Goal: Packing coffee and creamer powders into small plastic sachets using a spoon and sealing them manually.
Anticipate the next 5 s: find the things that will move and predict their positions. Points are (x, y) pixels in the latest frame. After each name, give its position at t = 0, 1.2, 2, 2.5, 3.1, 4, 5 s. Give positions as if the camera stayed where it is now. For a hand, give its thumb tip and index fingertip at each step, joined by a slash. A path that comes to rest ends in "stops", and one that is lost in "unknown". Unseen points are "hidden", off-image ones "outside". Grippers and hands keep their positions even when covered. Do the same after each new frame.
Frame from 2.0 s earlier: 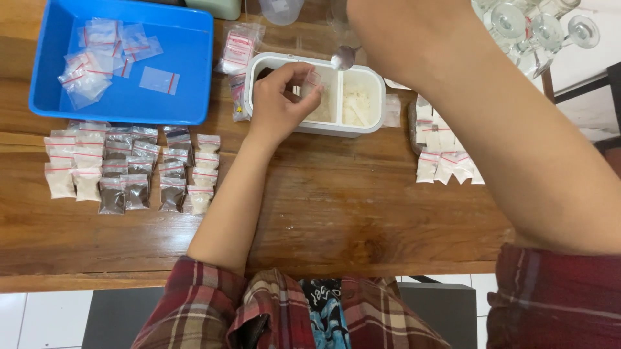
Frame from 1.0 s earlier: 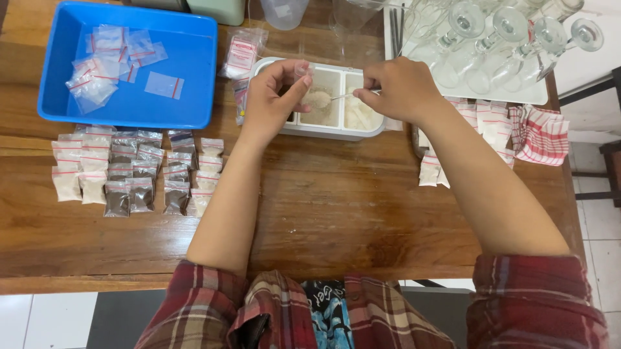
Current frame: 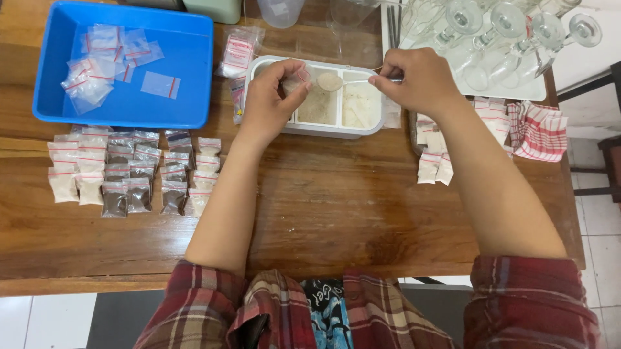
small metal spoon: (351, 81) (332, 76) (329, 97) (336, 105) (345, 93) (354, 79) (338, 50)
small zip sachet with red strip: (296, 81) (313, 92) (297, 79) (292, 74) (288, 71) (295, 78) (301, 77)
left hand: (307, 85)/(305, 69) (326, 99)/(319, 75) (303, 78)/(304, 64) (299, 73)/(300, 56) (294, 71)/(292, 52) (310, 85)/(301, 62) (315, 77)/(305, 64)
right hand: (375, 79)/(388, 85) (363, 58)/(370, 66) (364, 91)/(359, 91) (353, 100)/(368, 100) (366, 91)/(380, 94) (377, 76)/(392, 83) (412, 31)/(396, 46)

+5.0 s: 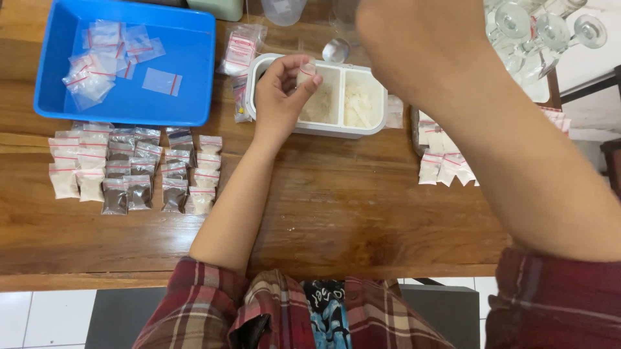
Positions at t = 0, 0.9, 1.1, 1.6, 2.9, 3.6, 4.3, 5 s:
small metal spoon: (343, 49) (337, 125) stops
small zip sachet with red strip: (306, 77) (329, 79) (338, 87) (343, 97) (347, 107) (349, 108) (346, 108) (323, 126)
left hand: (319, 77)/(309, 63) (348, 90)/(326, 54) (321, 77)/(335, 58) (346, 94)/(347, 60) (348, 92)/(350, 86) (353, 100)/(358, 94) (340, 95)/(349, 90) (303, 130)/(315, 128)
right hand: (419, 31)/(402, 46) (354, 72)/(353, 72) (364, 72)/(363, 76) (375, 78)/(373, 86) (370, 85)/(369, 92) (363, 93)/(363, 95) (366, 92)/(366, 95) (326, 119)/(330, 124)

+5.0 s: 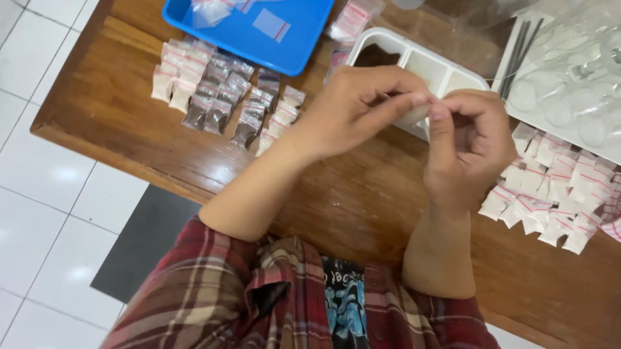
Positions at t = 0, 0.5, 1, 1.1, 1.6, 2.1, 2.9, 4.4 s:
small zip sachet with red strip: (419, 112) (313, 129) (308, 111) (310, 110) (312, 107) (308, 104) (311, 109) (311, 109)
small zip sachet with red strip: (272, 25) (272, 25) (272, 25) (272, 25) (272, 25) (272, 25) (275, 14) (481, 115)
left hand: (420, 101)/(430, 104) (256, 147)/(257, 137) (292, 125)/(298, 113) (297, 126)/(301, 117) (297, 128)/(306, 117) (282, 89)/(286, 73) (270, 20)/(274, 18) (479, 123)/(490, 110)
right hand: (442, 100)/(442, 107) (323, 124)/(323, 128) (317, 104)/(316, 110) (315, 104)/(316, 109) (322, 129)/(319, 112) (303, 103)/(302, 90) (291, 15)/(286, 16) (465, 117)/(465, 147)

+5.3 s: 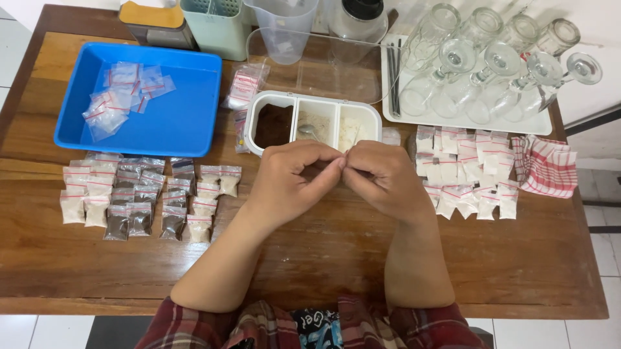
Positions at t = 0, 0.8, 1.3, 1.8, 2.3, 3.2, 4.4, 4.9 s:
small metal spoon: (313, 135) (313, 135) (313, 135) (313, 135) (313, 135) (328, 160) (331, 138) (340, 133)
small zip sachet with red strip: (344, 158) (347, 167) (336, 156) (336, 160) (341, 149) (304, 135) (288, 117) (286, 116)
left hand: (341, 161)/(344, 160) (353, 163)/(362, 138) (341, 149)/(339, 126) (339, 153)/(341, 131) (340, 164)/(345, 137) (313, 147)/(318, 122) (303, 124)/(295, 104) (302, 119)/(293, 101)
right hand: (341, 162)/(355, 186) (347, 161)/(366, 188) (334, 164)/(341, 155) (334, 153)/(334, 158) (359, 148)/(362, 156) (336, 163)/(349, 148) (347, 132)/(354, 134) (361, 136)/(365, 136)

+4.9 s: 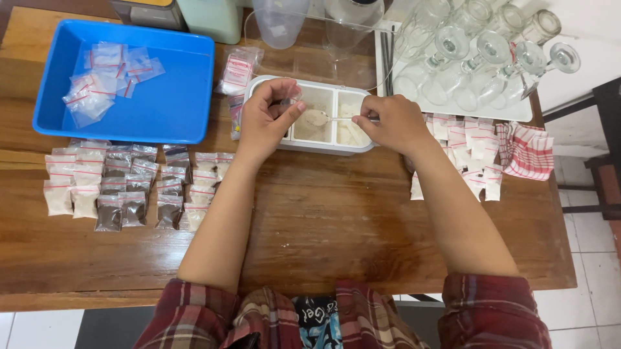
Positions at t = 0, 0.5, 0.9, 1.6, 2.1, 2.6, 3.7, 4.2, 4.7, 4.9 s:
small metal spoon: (338, 118) (336, 118) (337, 116) (322, 115) (333, 121) (337, 119) (341, 106) (344, 81) (320, 132) (328, 124)
small zip sachet with red strip: (290, 100) (291, 100) (291, 101) (288, 101) (289, 100) (295, 107) (315, 119) (308, 111) (296, 106) (296, 103)
left hand: (304, 104)/(295, 85) (304, 105)/(294, 86) (306, 105)/(296, 86) (303, 105)/(293, 87) (303, 106)/(295, 87) (309, 113)/(298, 94) (325, 128)/(320, 108) (317, 112)/(311, 101) (308, 107)/(301, 91) (307, 106)/(299, 90)
right hand: (361, 121)/(364, 122) (356, 121)/(360, 123) (358, 118)/(362, 122) (345, 112)/(344, 112) (356, 117)/(361, 119) (359, 117)/(363, 121) (363, 95)/(382, 99) (396, 68)/(393, 77) (330, 129)/(349, 130) (343, 119)/(360, 124)

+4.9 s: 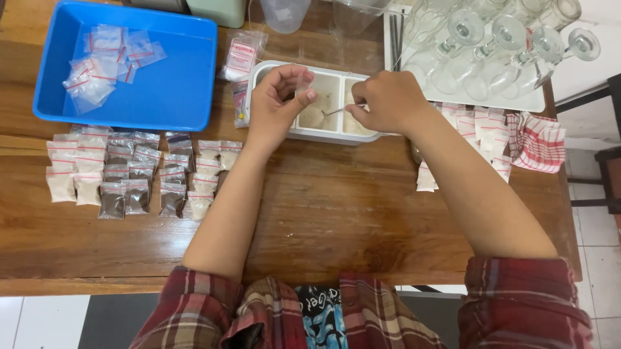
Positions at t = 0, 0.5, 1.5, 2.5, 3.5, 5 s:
small metal spoon: (335, 111) (344, 103) (359, 84) (334, 78) (327, 111) (349, 97)
small zip sachet with red strip: (303, 88) (302, 87) (302, 95) (313, 96) (297, 81) (299, 84)
left hand: (315, 92)/(306, 74) (315, 92)/(305, 73) (319, 98)/(308, 78) (328, 103)/(319, 80) (306, 84)/(298, 66) (311, 88)/(301, 66)
right hand: (351, 106)/(368, 112) (364, 100)/(376, 107) (384, 83)/(398, 91) (374, 59)/(374, 71) (343, 105)/(359, 108) (369, 97)/(387, 106)

